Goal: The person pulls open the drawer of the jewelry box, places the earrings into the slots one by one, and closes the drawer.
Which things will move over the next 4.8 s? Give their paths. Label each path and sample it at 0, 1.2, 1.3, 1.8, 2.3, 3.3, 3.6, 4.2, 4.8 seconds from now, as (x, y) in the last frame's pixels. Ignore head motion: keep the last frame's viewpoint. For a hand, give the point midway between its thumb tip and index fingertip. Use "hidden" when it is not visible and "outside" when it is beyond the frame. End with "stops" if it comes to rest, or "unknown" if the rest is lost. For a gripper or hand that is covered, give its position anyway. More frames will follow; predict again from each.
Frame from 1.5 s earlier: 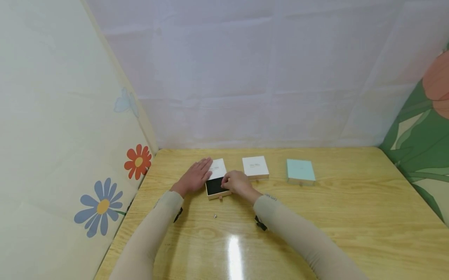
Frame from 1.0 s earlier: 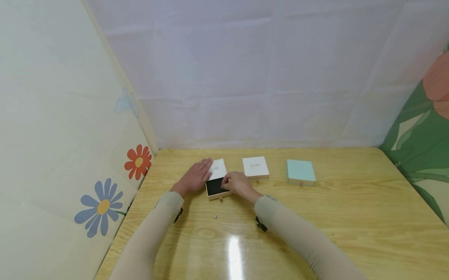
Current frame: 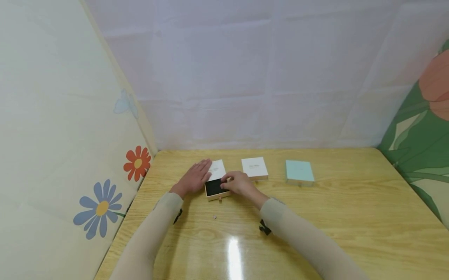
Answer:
right hand: (224, 185) (220, 210) (220, 212) (218, 218) (217, 221) (215, 223) (216, 223) (218, 221) (220, 219)

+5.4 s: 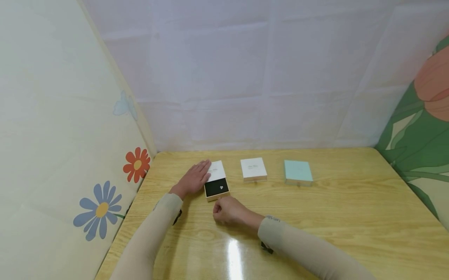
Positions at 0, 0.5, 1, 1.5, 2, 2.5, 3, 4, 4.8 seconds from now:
right hand: (219, 219) (217, 214) (214, 206) (213, 199) (213, 192) (215, 190) (215, 191) (218, 194) (217, 194)

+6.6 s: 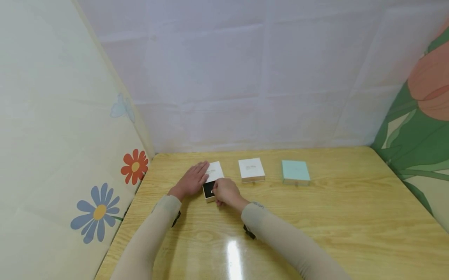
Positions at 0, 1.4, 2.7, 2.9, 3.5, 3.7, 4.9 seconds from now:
right hand: (217, 194) (215, 193) (221, 198) (223, 202) (221, 205) (221, 205) (218, 204)

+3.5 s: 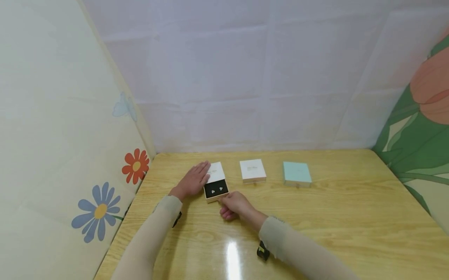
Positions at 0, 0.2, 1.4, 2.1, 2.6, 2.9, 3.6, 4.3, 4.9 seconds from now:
right hand: (223, 206) (222, 206) (219, 205) (219, 204) (219, 203) (219, 202) (218, 200) stops

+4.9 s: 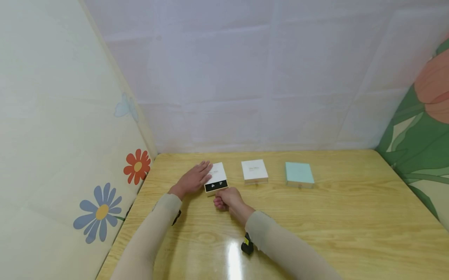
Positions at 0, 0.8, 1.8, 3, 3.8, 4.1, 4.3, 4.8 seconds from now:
right hand: (219, 199) (218, 197) (217, 194) (217, 192) (217, 190) (216, 189) (216, 189) (221, 188)

